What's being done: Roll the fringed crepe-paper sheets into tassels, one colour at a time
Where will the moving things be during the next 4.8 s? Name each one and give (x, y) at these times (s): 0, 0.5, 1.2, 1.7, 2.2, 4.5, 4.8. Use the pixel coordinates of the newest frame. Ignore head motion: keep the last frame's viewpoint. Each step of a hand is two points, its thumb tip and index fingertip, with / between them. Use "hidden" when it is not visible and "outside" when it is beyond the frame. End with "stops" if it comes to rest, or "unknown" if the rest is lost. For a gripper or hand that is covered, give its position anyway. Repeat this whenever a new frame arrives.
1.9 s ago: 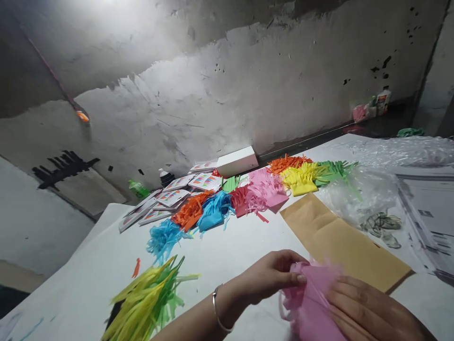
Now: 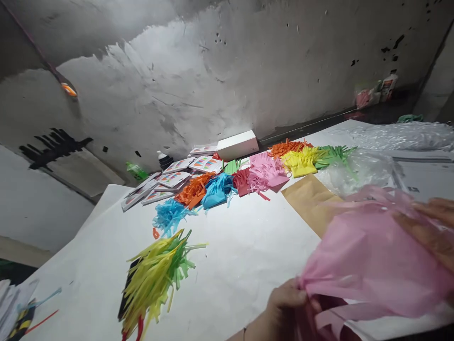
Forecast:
pink fringed crepe-paper sheet: (372, 260) (283, 289) (284, 288) (291, 286) (295, 283) (284, 264) (274, 266)
pink fringed crepe-paper sheet: hidden (281, 308) (280, 301) (296, 296) (294, 292) (277, 290) (277, 290)
left hand: (305, 301)/(335, 301) (223, 288)/(220, 272) (183, 311)/(199, 284) (281, 306)/(292, 286) (273, 310)/(289, 290) (262, 274)/(262, 286) (262, 273)/(265, 267)
right hand: (411, 243)/(388, 219) (315, 304)/(295, 277) (314, 298)/(299, 276) (328, 290)/(312, 262) (348, 305)/(322, 292) (327, 264)/(306, 251) (293, 273)/(279, 269)

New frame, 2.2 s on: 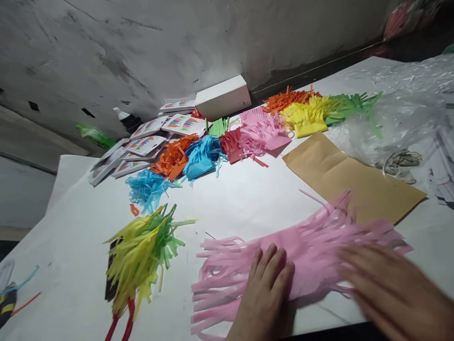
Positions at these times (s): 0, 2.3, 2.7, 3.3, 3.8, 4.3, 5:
pink fringed crepe-paper sheet: (302, 260) (288, 241) (277, 246) (276, 251) (273, 250) (276, 249) (281, 247)
pink fringed crepe-paper sheet: (306, 282) (286, 283) stops
left hand: (275, 284)/(293, 266) (261, 248)/(262, 260) (263, 255)/(266, 247) (259, 264)/(265, 272) (256, 256)/(259, 267) (270, 261)/(272, 269) (262, 259)/(264, 267)
right hand: (368, 287)/(339, 277) (347, 245)/(322, 232) (300, 254)/(283, 248) (296, 253)/(296, 263) (290, 243)/(283, 249) (290, 260)/(287, 267) (300, 238)/(296, 245)

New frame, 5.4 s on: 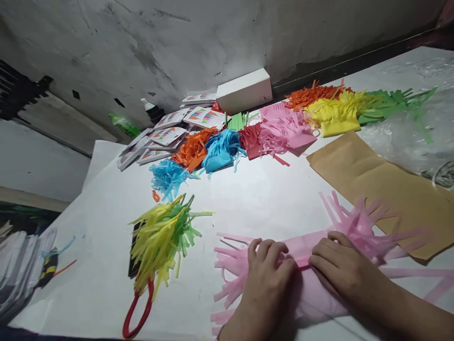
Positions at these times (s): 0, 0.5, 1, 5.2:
left hand: (288, 261)/(294, 266) (291, 266)/(297, 272) (287, 264)/(292, 269) outside/(445, 136)
right hand: (317, 260)/(312, 273) (347, 263)/(329, 269) (334, 248)/(331, 260) unknown

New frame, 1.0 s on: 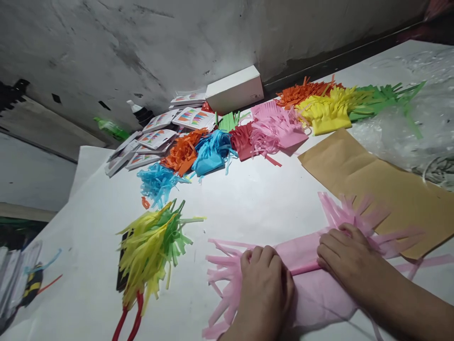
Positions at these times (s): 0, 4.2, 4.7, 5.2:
pink fringed crepe-paper sheet: (302, 258) hidden (431, 298) outside
left hand: (280, 269)/(285, 275) outside/(436, 132) (421, 311)/(404, 279) outside

